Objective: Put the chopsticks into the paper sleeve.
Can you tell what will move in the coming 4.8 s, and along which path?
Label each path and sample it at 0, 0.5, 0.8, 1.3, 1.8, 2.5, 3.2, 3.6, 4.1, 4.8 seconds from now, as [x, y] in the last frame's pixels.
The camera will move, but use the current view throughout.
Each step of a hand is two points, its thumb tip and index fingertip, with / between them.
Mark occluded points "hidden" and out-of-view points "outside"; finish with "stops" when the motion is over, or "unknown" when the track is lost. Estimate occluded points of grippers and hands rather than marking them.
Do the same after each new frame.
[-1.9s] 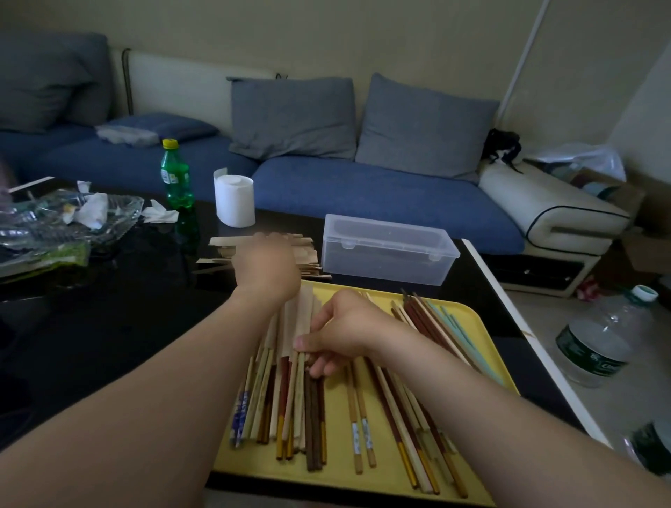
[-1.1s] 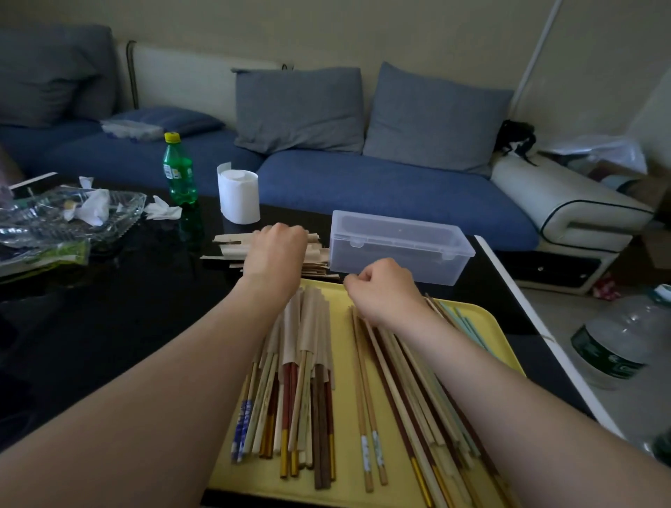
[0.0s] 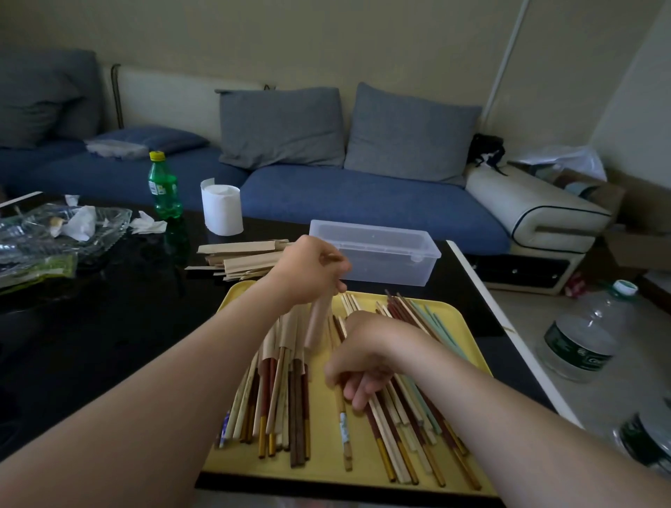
light wooden chopstick with blue-white label: [345, 372] [376, 263] [392, 268] [388, 279] [375, 294] [365, 294] [336, 291] [319, 306] [312, 297] [330, 301]
light wooden chopstick with blue-white label: [339, 396] [339, 396] [339, 396] [339, 396] [339, 396] [339, 396] [339, 396] [339, 396] [356, 362] [337, 337]
brown paper sleeve: [318, 319] [333, 250] [330, 252] [332, 265] [345, 290] [342, 289] [318, 234] [316, 252] [309, 245] [331, 247]
left hand: [347, 266]/[346, 267] [342, 265]/[328, 250] [328, 263]/[314, 267] [330, 275]/[322, 272] [347, 309]/[345, 285] [345, 313]/[342, 284] [330, 242]/[326, 254] [326, 263]/[319, 269] [316, 257]/[314, 262] [335, 256]/[337, 264]
right hand: [336, 380]/[345, 380] [374, 265]/[373, 285] [398, 244]/[400, 281] [398, 262]/[409, 285] [372, 281]/[386, 278] [379, 285]/[370, 272] [347, 297]/[335, 310] [335, 374]/[347, 374] [342, 335]/[351, 353] [334, 307]/[335, 318]

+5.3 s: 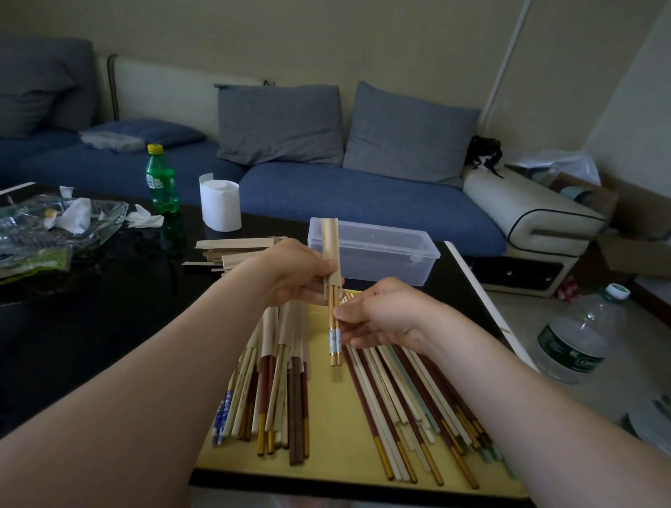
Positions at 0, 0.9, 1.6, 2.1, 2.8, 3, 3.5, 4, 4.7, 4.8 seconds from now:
light wooden chopstick with blue-white label: [331, 306] [311, 384] stops
light wooden chopstick with blue-white label: [338, 308] [316, 384] stops
brown paper sleeve: [331, 253] [310, 334] stops
brown paper sleeve: hidden [282, 243] [295, 241] [368, 260] [369, 299] [368, 295] [362, 286] [352, 272] [357, 291] [360, 297]
red chopstick with gold end: hidden hidden hidden hidden hidden hidden [424, 372] [407, 298] [430, 304] [424, 303]
left hand: [334, 266]/[336, 273] [265, 270]/[268, 259] [273, 248]/[273, 231] [361, 267]/[360, 266] [360, 305]/[358, 292] [358, 302]/[357, 289] [358, 297]/[359, 286] [343, 289]/[352, 278] [352, 302]/[358, 296] [355, 305]/[359, 303]
right hand: [337, 315]/[335, 321] [316, 313]/[319, 334] [354, 285]/[352, 310] [419, 330]/[421, 333] [411, 354]/[410, 329] [409, 354]/[413, 328] [396, 350]/[400, 345] [389, 293]/[405, 308] [405, 300]/[407, 306] [404, 304]/[402, 309]

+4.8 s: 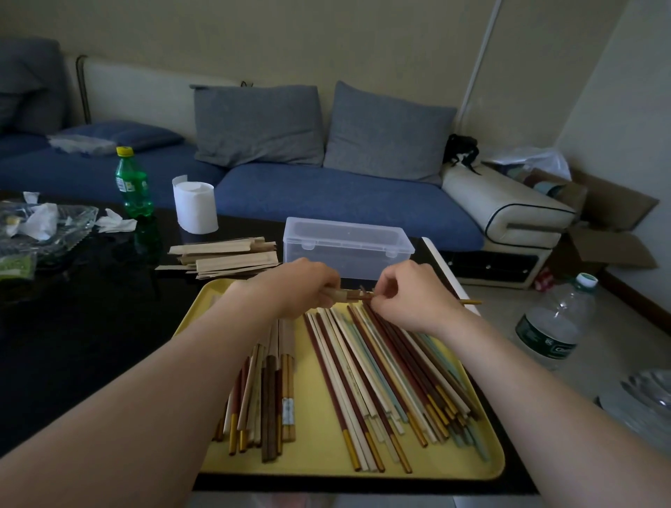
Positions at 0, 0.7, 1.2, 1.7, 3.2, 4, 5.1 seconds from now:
brown paper sleeve: [335, 294] [342, 290] [325, 231] [303, 249] [308, 264] [281, 298] [274, 332]
red chopstick with gold end: [396, 297] [385, 297] [369, 273] [311, 297] [320, 320] [287, 355] [277, 379]
red chopstick with gold end: hidden hidden hidden [332, 388] [330, 338] [292, 355] [283, 379]
left hand: [331, 302]/[334, 299] [337, 297]/[341, 290] [334, 227]/[325, 247] [311, 253]/[302, 259] [317, 274]/[312, 281] [267, 256]/[262, 277] [257, 241]/[248, 250]
right hand: [377, 299]/[375, 304] [391, 279]/[391, 287] [383, 276]/[367, 268] [333, 316]/[326, 323] [322, 301]/[327, 311] [286, 344]/[286, 343] [316, 286]/[318, 302]

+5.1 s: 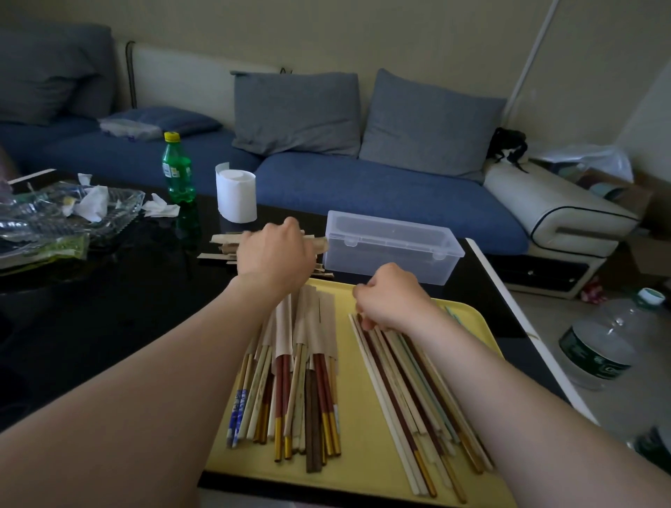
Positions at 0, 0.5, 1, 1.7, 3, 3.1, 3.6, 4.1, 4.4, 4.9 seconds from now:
brown paper sleeve: [313, 245] [371, 262] [374, 267] [372, 271] [359, 257] [364, 253] [385, 289] [383, 282] [385, 291] [382, 253]
red chopstick with gold end: [396, 408] [396, 408] [397, 409] [394, 407] [437, 287] [437, 288] [445, 294] [426, 289] [413, 301] [419, 304]
left hand: [302, 235]/[292, 244] [363, 273]/[360, 288] [373, 290]/[364, 284] [368, 298]/[360, 283] [362, 270]/[362, 282] [371, 274]/[364, 280] [378, 297]/[369, 302] [378, 290]/[376, 285] [394, 299]/[395, 295] [402, 244]/[363, 211]
right hand: [360, 286]/[361, 303] [392, 373]/[395, 364] [394, 375]/[394, 355] [381, 383]/[393, 382] [430, 265]/[441, 292] [430, 263]/[439, 290] [423, 278]/[446, 296] [438, 269]/[424, 256] [419, 276]/[410, 274] [422, 285]/[419, 257]

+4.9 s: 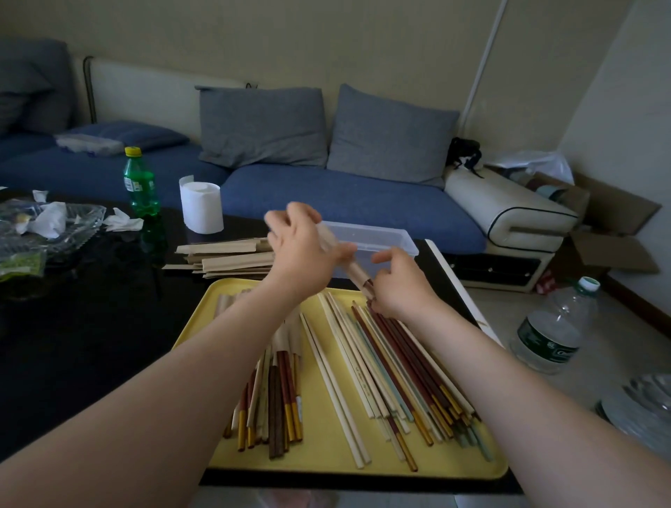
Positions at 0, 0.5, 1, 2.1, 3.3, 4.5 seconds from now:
brown paper sleeve: [338, 253] [319, 251] [321, 263] [307, 251] [317, 263] [282, 329]
red chopstick with gold end: [372, 297] [361, 297] [345, 314] [321, 309] [320, 326] [286, 378]
red chopstick with gold end: hidden hidden [415, 364] [372, 358] [326, 325] [292, 378]
left hand: [355, 244]/[318, 216] [329, 246]/[295, 210] [334, 258]/[315, 249] [312, 249]/[305, 246] [325, 263]/[316, 262] [236, 272]/[242, 262]
right hand: [377, 281]/[374, 256] [374, 299]/[357, 311] [385, 321]/[386, 311] [348, 329]/[354, 339] [326, 325]/[337, 296] [290, 288]/[299, 309]

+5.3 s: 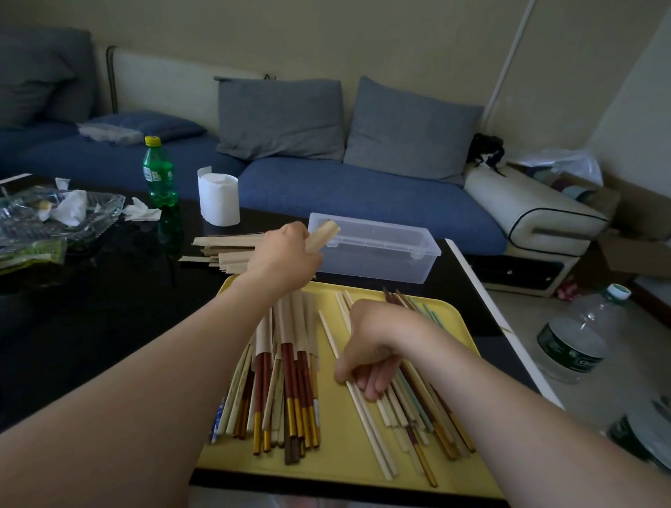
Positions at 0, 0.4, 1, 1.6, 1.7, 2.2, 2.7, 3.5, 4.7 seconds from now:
brown paper sleeve: [320, 238] [333, 248] [330, 254] [349, 273] [352, 275] [350, 274] [350, 260] [335, 237] [310, 261]
pale bamboo chopstick: [358, 392] [384, 329] [402, 279] [394, 282] [378, 282] [383, 282] [379, 281] [369, 297] [327, 312]
pale bamboo chopstick: [354, 400] [354, 400] [354, 400] [354, 400] [354, 400] [354, 400] [354, 400] [354, 400] [379, 373]
left hand: [319, 255]/[307, 245] [336, 260]/[335, 261] [332, 267]/[320, 267] [350, 289]/[345, 276] [355, 289]/[348, 279] [352, 287]/[348, 279] [361, 277]/[345, 224] [343, 241]/[337, 237] [318, 255]/[304, 223]
right hand: [342, 377]/[356, 377] [364, 302]/[374, 310] [388, 265]/[405, 290] [382, 280]/[386, 297] [375, 282]/[362, 266] [393, 263]/[395, 246] [384, 276]/[377, 242] [374, 283]/[369, 259] [359, 342]/[361, 356]

